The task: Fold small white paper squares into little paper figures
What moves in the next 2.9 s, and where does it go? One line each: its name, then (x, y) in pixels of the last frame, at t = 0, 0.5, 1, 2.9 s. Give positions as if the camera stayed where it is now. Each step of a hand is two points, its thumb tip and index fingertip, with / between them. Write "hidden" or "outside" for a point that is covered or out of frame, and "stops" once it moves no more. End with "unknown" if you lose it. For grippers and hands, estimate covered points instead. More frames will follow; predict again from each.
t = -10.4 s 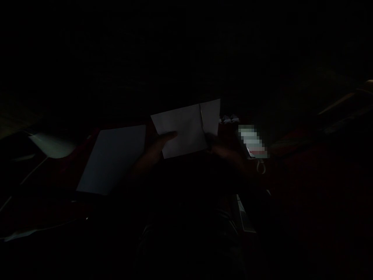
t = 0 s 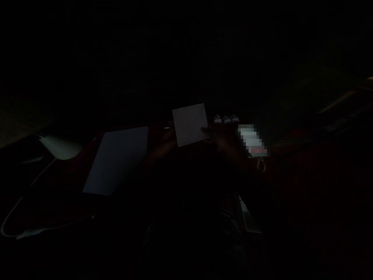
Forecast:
white paper sheet: (190, 124) (192, 124) (205, 114) (181, 139)
left hand: (183, 139)/(183, 128) (172, 131)/(170, 132) (163, 129)/(162, 129) unknown
right hand: (200, 129)/(202, 127) (202, 128)/(204, 129) (215, 130)/(211, 126) (185, 145)/(180, 136)

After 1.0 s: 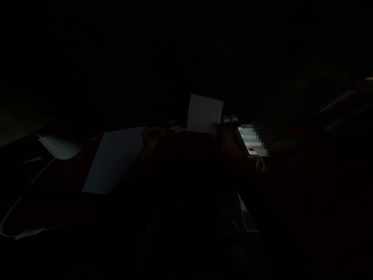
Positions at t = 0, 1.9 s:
white paper sheet: (205, 114) (181, 138)
right hand: (214, 130)/(211, 126) (185, 145)/(180, 136)

